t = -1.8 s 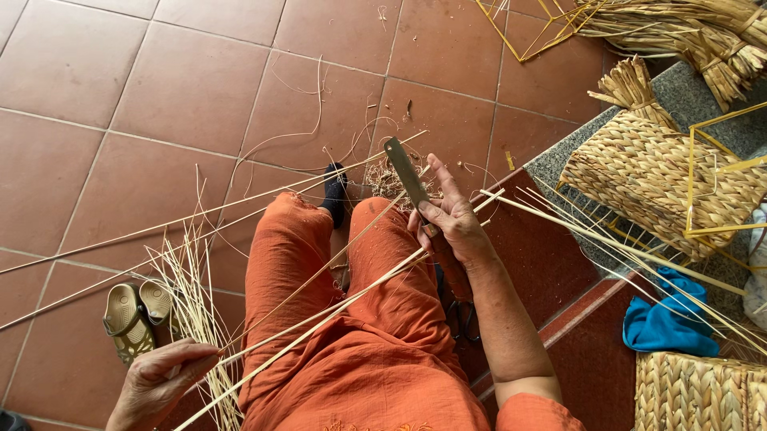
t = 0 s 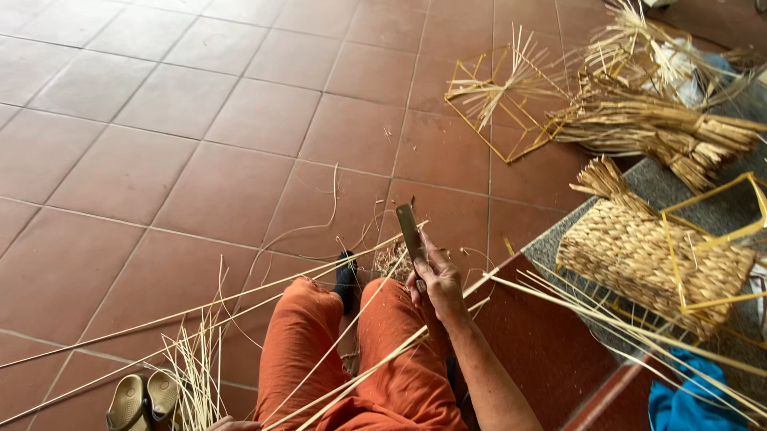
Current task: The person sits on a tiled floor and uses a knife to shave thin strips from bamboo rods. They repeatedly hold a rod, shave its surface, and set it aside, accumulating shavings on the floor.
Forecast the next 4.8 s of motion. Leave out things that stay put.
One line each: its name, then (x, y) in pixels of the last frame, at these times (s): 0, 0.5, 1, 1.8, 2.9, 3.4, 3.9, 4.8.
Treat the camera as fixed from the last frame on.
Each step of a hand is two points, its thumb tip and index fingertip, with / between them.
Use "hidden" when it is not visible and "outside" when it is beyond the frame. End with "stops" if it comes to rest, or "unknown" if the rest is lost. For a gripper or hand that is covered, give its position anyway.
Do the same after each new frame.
cleaver knife with wooden handle: (421, 269) (441, 262) (497, 240) (352, 341) (345, 374) (355, 361) (367, 344) (360, 339)
thin bamboo strip: (339, 339) (356, 327) (251, 394) (351, 302) (385, 268) (358, 321) (341, 355) (337, 352)
right hand: (419, 261)/(421, 231) (436, 245)/(440, 218) (496, 217)/(494, 198) (347, 335)/(332, 327) (335, 367)/(321, 357) (353, 352)/(343, 349) (365, 339)/(356, 337) (360, 340)/(353, 333)

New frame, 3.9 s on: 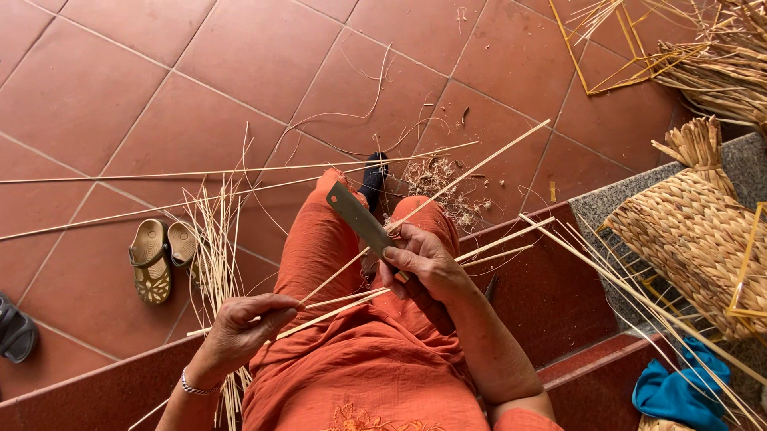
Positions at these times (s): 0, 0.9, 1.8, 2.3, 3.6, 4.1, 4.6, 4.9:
cleaver knife with wooden handle: (389, 254) (382, 247) (411, 228) (452, 213) (471, 256) (417, 284) (384, 287) (371, 293)
thin bamboo strip: (360, 256) (355, 252) (350, 264) (327, 276) (265, 179) (360, 229) (486, 142) (484, 165)
left hand: (290, 317)/(298, 304) (296, 302)/(304, 288) (295, 310)/(301, 304) (271, 317)/(279, 308) (362, 258)/(365, 236) (351, 223)/(361, 212) (355, 272)/(366, 268) (354, 290)/(362, 281)
right hand: (389, 249)/(380, 244) (383, 248)/(376, 239) (413, 226)/(409, 226) (454, 202)/(451, 204) (490, 206)/(477, 180) (420, 242)/(404, 214) (384, 279)/(370, 250) (372, 291)/(365, 279)

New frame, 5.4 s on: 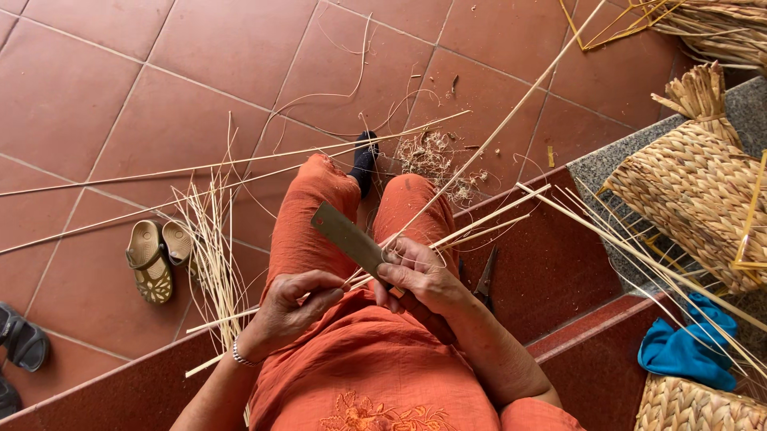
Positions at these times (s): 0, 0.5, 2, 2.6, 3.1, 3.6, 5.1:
cleaver knife with wooden handle: (383, 269) (403, 244) (393, 236) (368, 259) (385, 246) (380, 251) (431, 206)
thin bamboo strip: (479, 151) (477, 157) (390, 220) (380, 232) (362, 247) (351, 251) (352, 247)
left hand: (340, 295)/(347, 288) (311, 311)/(320, 303) (318, 283)/(315, 281) (336, 269)/(331, 263) (325, 281)/(323, 274) (334, 273)/(333, 265) (279, 304)/(287, 293)
right hand: (387, 265)/(381, 262) (404, 240)/(400, 239) (394, 234)/(391, 230) (370, 255)/(361, 242) (389, 241)/(385, 240) (381, 248)/(372, 237) (432, 207)/(430, 203)

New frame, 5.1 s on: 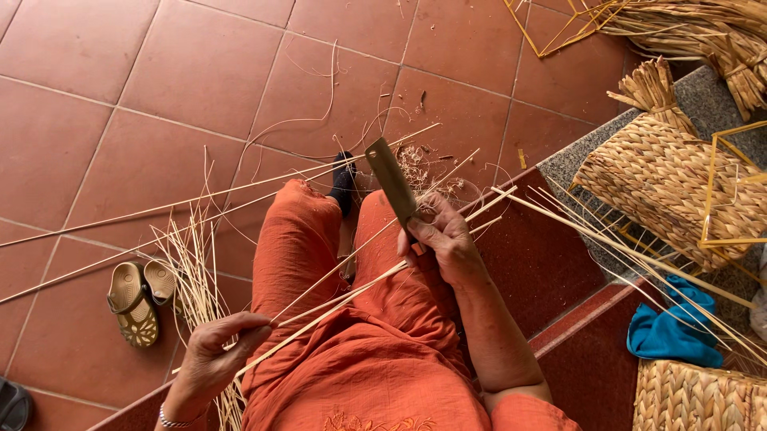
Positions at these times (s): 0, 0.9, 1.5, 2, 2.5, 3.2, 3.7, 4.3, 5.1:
cleaver knife with wooden handle: (409, 219) (463, 208) (433, 223) (359, 295) (387, 257) (362, 276) (383, 252) (398, 238) (388, 260)
thin bamboo strip: (336, 268) (276, 289) (359, 246) (405, 214) (361, 253) (334, 280) (320, 289) (307, 296) (305, 282)
left hand: (268, 333)/(276, 321) (264, 310)/(273, 297) (292, 309)/(299, 296) (321, 301)/(329, 292) (290, 324)/(300, 311) (321, 301)/(328, 287) (303, 314)/(311, 298) (284, 328)/(290, 309) (294, 301)/(304, 292)
right hand: (409, 220)/(407, 217) (458, 191)/(446, 177) (430, 210)/(416, 189) (359, 288)/(343, 269) (388, 251)/(381, 239) (362, 276)/(350, 271) (382, 249)/(370, 239) (400, 232)/(388, 225) (392, 254)/(375, 221)

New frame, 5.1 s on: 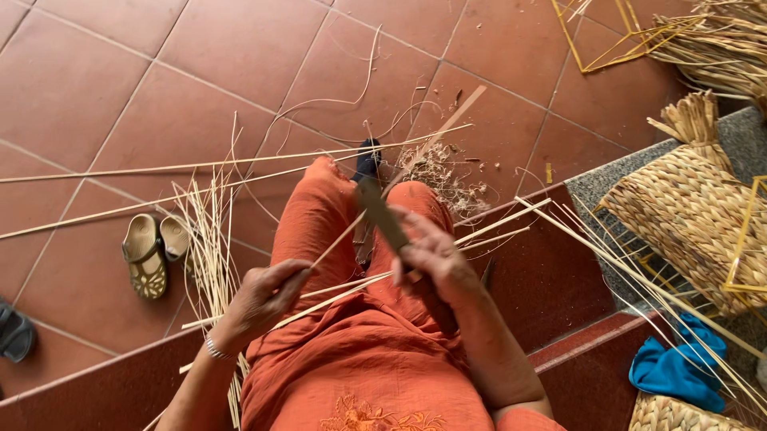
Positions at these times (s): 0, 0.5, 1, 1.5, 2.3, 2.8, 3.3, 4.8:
cleaver knife with wooden handle: (404, 251) (370, 273) (392, 255) (404, 243) (455, 197) (475, 181) (466, 185) (386, 254)
thin bamboo strip: (318, 260) (339, 274) (329, 282) (305, 288) (207, 265) (222, 280) hidden hidden
thin bamboo strip: (354, 284) (354, 284) (354, 284) (354, 284) (354, 284) (354, 284) (354, 284) (428, 174)
left hand: (305, 277)/(315, 270) (332, 288)/(340, 271) (312, 300)/(322, 282) (276, 313)/(286, 295) (188, 286)/(193, 276) (213, 274)/(216, 272) (213, 270)/(212, 264) (325, 278)/(337, 268)
right hand: (410, 246)/(397, 211) (371, 270)/(362, 257) (392, 251)/(386, 242) (408, 234)/(406, 228) (457, 176)/(441, 166) (471, 159)/(455, 152) (466, 160)/(450, 151) (383, 251)/(374, 231)

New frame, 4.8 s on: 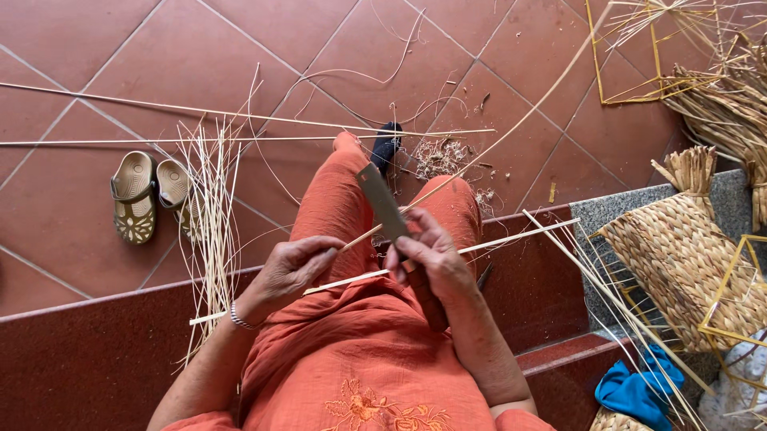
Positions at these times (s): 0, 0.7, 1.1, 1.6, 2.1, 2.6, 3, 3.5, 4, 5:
cleaver knife with wooden handle: (401, 243) (368, 272) (390, 254) (401, 236) (368, 256) (402, 234) (405, 231) (368, 252) (396, 233) (408, 234)
thin bamboo strip: (461, 172) (425, 196) (449, 188) (458, 188) (426, 193) (388, 224) (378, 220) (341, 246) (293, 257) (305, 268)
left hand: (333, 255)/(346, 248) (344, 270)/(349, 263) (316, 285)/(321, 279) (263, 281)/(270, 271) (337, 257)/(342, 248) (273, 281)/(280, 268) (262, 269)/(269, 255) (330, 258)/(331, 251) (277, 270)/(279, 259) (313, 274)/(317, 262)
right hand: (399, 240)/(392, 218) (369, 269)/(362, 252) (391, 250)/(387, 235) (402, 231)/(400, 220) (369, 250)/(365, 236) (405, 230)/(402, 219) (403, 225)/(402, 216) (367, 248)/(363, 236) (399, 229)/(396, 218) (411, 229)/(408, 219)

